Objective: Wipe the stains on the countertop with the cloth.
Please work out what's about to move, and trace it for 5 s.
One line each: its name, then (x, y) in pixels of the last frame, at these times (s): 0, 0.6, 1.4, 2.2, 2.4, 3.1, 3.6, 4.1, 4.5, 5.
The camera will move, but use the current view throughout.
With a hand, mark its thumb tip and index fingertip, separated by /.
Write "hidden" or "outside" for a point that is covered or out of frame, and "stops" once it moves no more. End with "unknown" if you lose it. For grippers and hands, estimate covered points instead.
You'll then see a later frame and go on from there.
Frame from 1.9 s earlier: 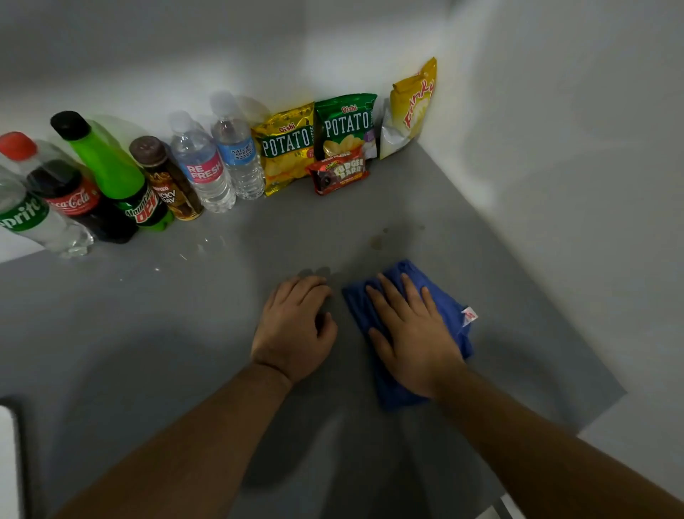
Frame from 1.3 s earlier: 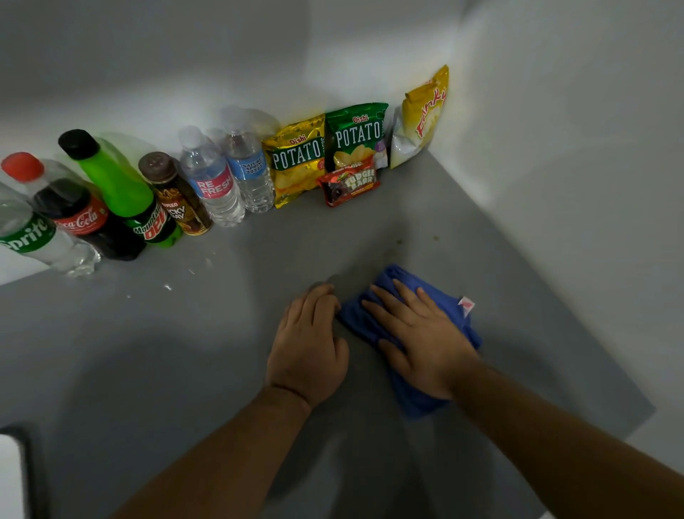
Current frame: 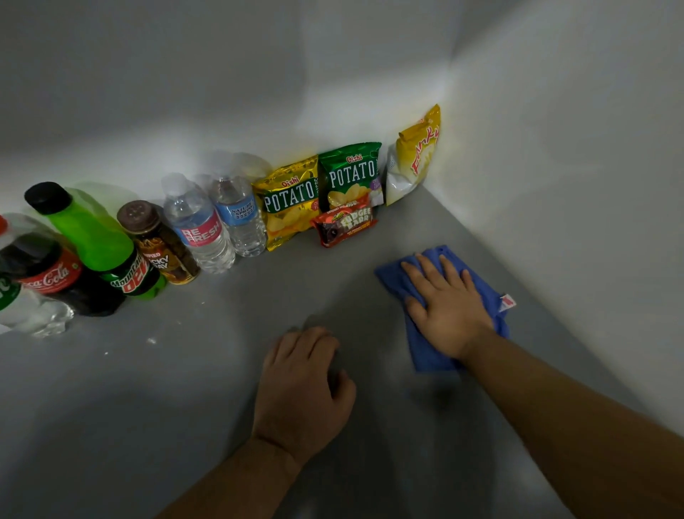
blue cloth: (442, 306) (429, 284) (446, 291) (477, 300) (472, 347) (574, 439) (621, 487) (648, 488) (618, 508) outside
left hand: (337, 376)/(331, 355) (339, 328)/(331, 305) (340, 326)/(330, 303) (341, 328)/(329, 309) (342, 329)/(330, 310) (456, 474)/(442, 430) (457, 472)/(441, 431) (459, 473)/(443, 434) outside/(403, 499) outside
right hand: (408, 294)/(408, 260) (397, 271)/(402, 243) (412, 299)/(403, 263) (444, 289)/(450, 258) (436, 338)/(437, 300) (539, 439)/(518, 387) (582, 486)/(555, 424) (624, 507)/(594, 438) (567, 503)/(564, 435) outside

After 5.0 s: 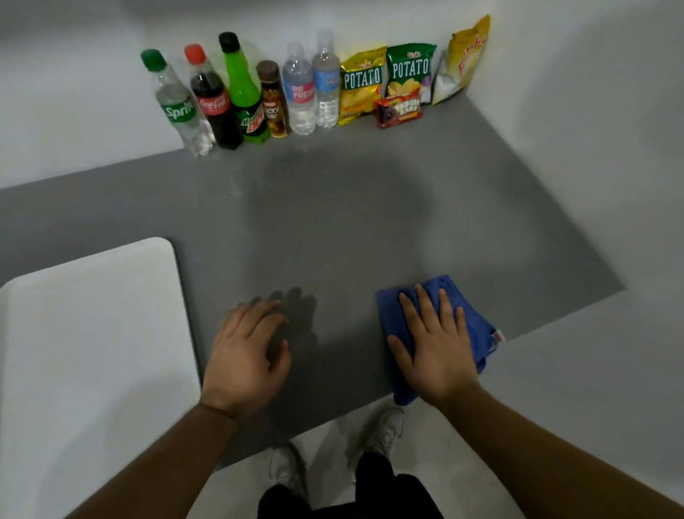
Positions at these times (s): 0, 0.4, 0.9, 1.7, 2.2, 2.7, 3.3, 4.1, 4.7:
blue cloth: (433, 334) (342, 365) (276, 366) (251, 269) (215, 203) (278, 186) (373, 168) (438, 198) (290, 288)
left hand: (283, 343)/(283, 324) (220, 379)/(224, 356) (270, 386)/(273, 350) (278, 263)/(254, 231) (240, 201)/(218, 174) (303, 182)/(282, 155) (401, 168)/(386, 142) (461, 211)/(458, 178) (318, 299)/(300, 259)
right hand: (393, 332)/(406, 294) (293, 365)/(313, 320) (295, 352)/(278, 324) (364, 259)/(360, 243) (355, 221)/(357, 202) (375, 207)/(371, 194) (449, 205)/(462, 193) (508, 242)/(513, 225) (487, 262)/(490, 246)

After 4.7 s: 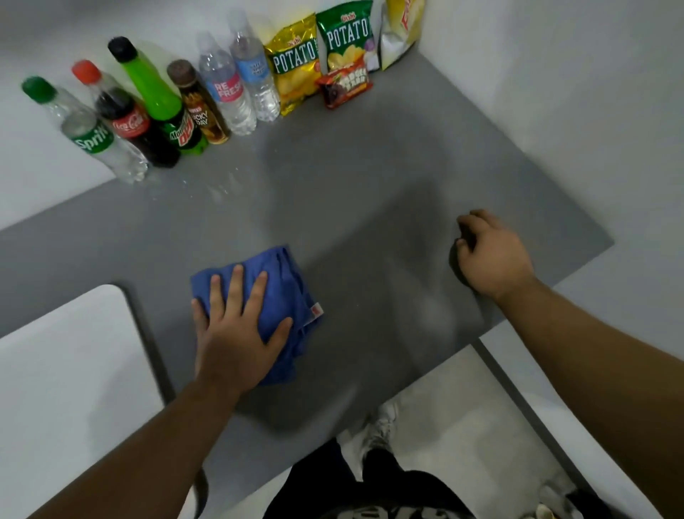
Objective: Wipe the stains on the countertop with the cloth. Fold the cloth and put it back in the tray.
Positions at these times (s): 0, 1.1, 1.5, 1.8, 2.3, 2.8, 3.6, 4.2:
blue cloth: (254, 312) (308, 375) (260, 422) (249, 445) (264, 443) outside outside outside
left hand: (286, 320)/(261, 278) (202, 426)/(202, 391) (152, 473)/(159, 434) (197, 440)/(198, 402) (198, 440)/(196, 435) outside outside outside
right hand: (462, 244)/(463, 224) (251, 397)/(258, 348) (205, 439)/(213, 380) (228, 429)/(231, 383) (295, 394)/(290, 389) (113, 464)/(72, 483) (172, 500)/(148, 485) (172, 469)/(161, 442)

